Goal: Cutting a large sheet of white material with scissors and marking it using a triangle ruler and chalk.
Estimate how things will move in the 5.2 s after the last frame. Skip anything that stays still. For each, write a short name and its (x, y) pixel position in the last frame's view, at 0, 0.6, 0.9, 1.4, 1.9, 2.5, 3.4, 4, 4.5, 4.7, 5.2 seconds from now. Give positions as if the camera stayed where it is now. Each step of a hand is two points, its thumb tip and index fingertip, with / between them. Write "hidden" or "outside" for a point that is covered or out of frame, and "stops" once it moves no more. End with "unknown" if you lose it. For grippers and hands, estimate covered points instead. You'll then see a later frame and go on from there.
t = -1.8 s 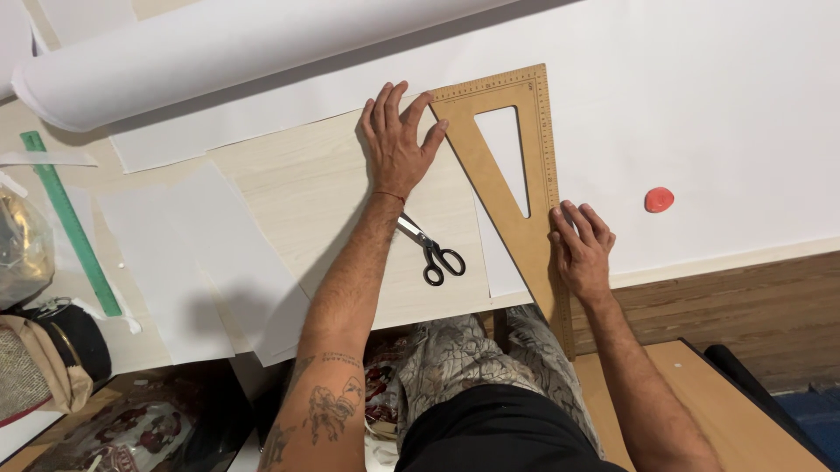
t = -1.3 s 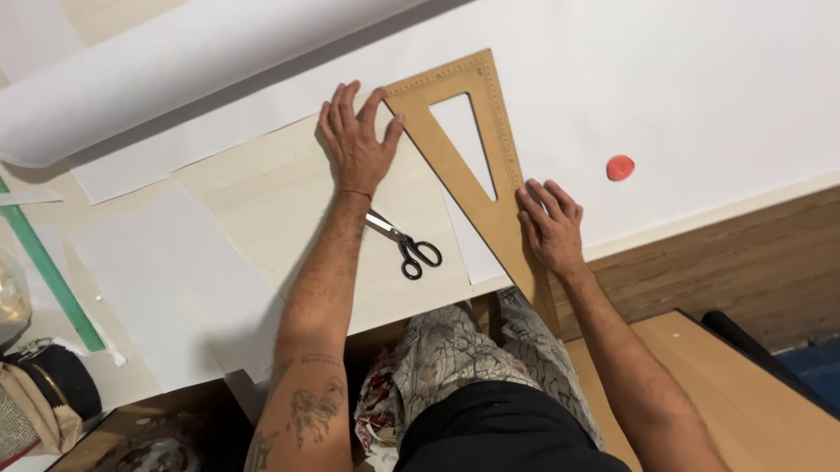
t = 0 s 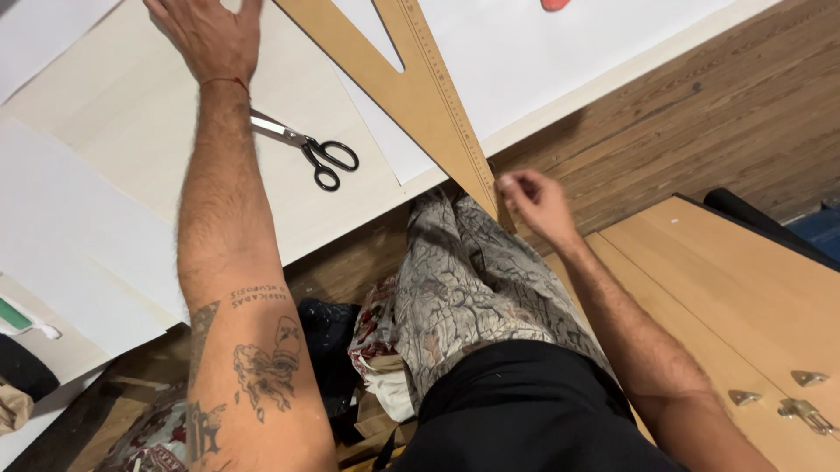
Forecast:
wooden triangle ruler: (399, 81) (399, 81) (399, 81) (399, 81) (402, 94) (417, 98) (403, 87) (407, 98) (408, 101) (406, 95) (395, 86)
red tailor's chalk: (555, 3) outside (482, 73) (424, 114) (451, 43) outside (500, 167) outside outside outside outside
right hand: (507, 179)/(504, 178) (544, 0)/outside (468, 72)/(475, 65) (411, 110)/(417, 103) (436, 33)/(436, 34) outside (500, 172)/(499, 160) outside outside outside outside

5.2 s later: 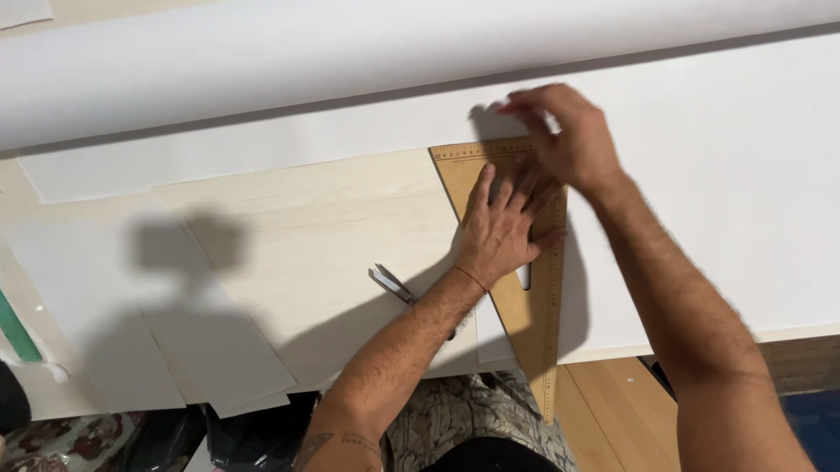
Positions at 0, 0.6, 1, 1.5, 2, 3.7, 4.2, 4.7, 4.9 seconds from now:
wooden triangle ruler: (524, 295) (525, 293) (526, 292) (530, 291) (534, 290) hidden hidden (540, 298) (543, 301)
red tailor's chalk: (511, 106) (611, 84) (614, 78) (613, 74) (660, 224) hidden hidden (690, 270) (695, 273)
left hand: (566, 235)/(555, 180) (571, 234)/(563, 171) (573, 231)/(566, 167) (576, 229)/(565, 169) (577, 230)/(559, 179) unknown
right hand: (522, 113)/(514, 105) (615, 86)/(622, 81) (618, 78)/(625, 73) (616, 76)/(623, 72) (698, 227)/(692, 235) unknown

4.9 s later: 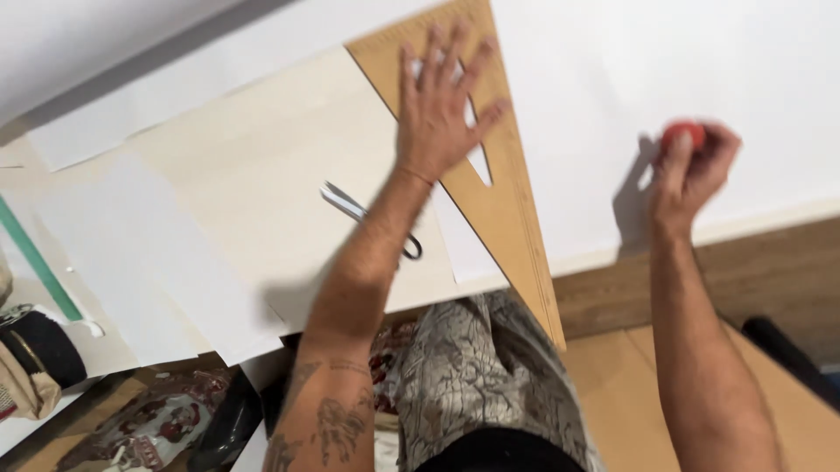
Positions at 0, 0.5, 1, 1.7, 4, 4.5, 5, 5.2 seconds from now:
wooden triangle ruler: (487, 195) (489, 201) (487, 196) (484, 191) hidden hidden (362, 172) (355, 181)
red tailor's chalk: (682, 136) (677, 160) (670, 159) (384, 24) (523, 166) (606, 232) (660, 147) (686, 108)
left hand: (510, 102)/(489, 36) (496, 89)/(477, 27) (496, 78)/(477, 13) (473, 62)/(460, 28) unknown
right hand: (686, 135)/(697, 130) (673, 146)/(685, 142) (666, 129)/(674, 136) outside (525, 172)/(518, 170) (613, 230)/(619, 214) unknown

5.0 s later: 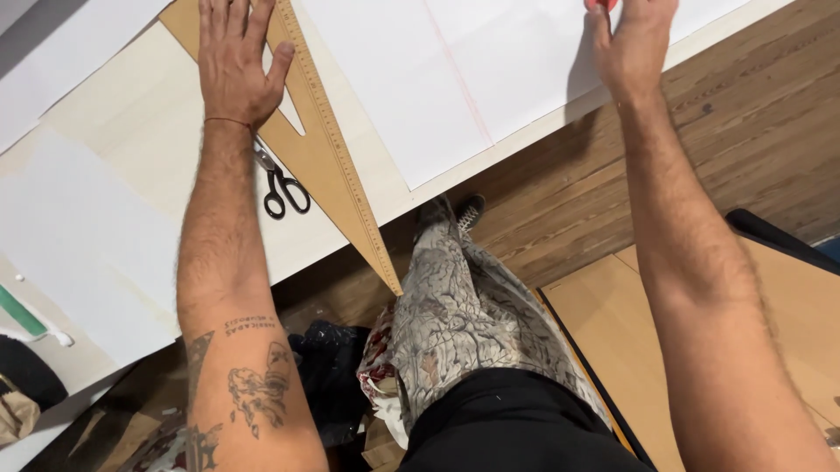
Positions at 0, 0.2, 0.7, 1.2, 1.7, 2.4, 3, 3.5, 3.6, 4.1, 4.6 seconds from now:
red tailor's chalk: (586, 46) outside stops
black-handled scissors: (273, 170) (273, 170) (235, 219) (466, 249) (568, 229) (525, 209) (519, 204) (514, 202) (512, 199) (509, 189) (498, 168)
left hand: (292, 38)/outside (248, 82)/(198, 49) (251, 216)/(228, 208) (455, 240)/(461, 214) (548, 217)/(554, 197) (494, 189)/(479, 158) (493, 189)/(478, 157) (499, 187)/(484, 154) (495, 187)/(484, 154) stops

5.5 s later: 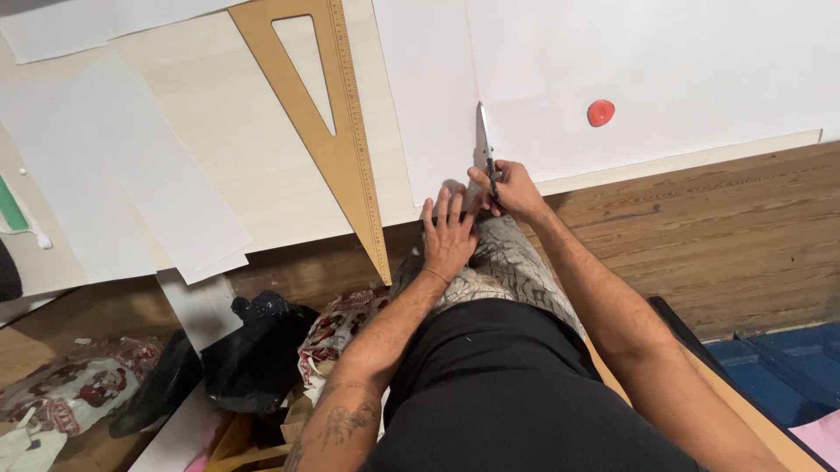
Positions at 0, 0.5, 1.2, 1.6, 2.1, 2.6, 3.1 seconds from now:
black-handled scissors: (490, 157) (486, 123) (479, 75) (477, 41) (473, 4) (502, 21) outside
left hand: (471, 224)/(482, 196) (471, 222)/(484, 193) (476, 218)/(486, 190) (476, 218)/(486, 190) (478, 216)/(485, 190) (479, 196)/(483, 166) (495, 140)/(476, 104)
right hand: (467, 168)/(482, 182) (462, 133)/(479, 148) (455, 84)/(472, 104) (452, 51)/(469, 74) (448, 14)/(465, 42) (485, 29)/(499, 54) outside

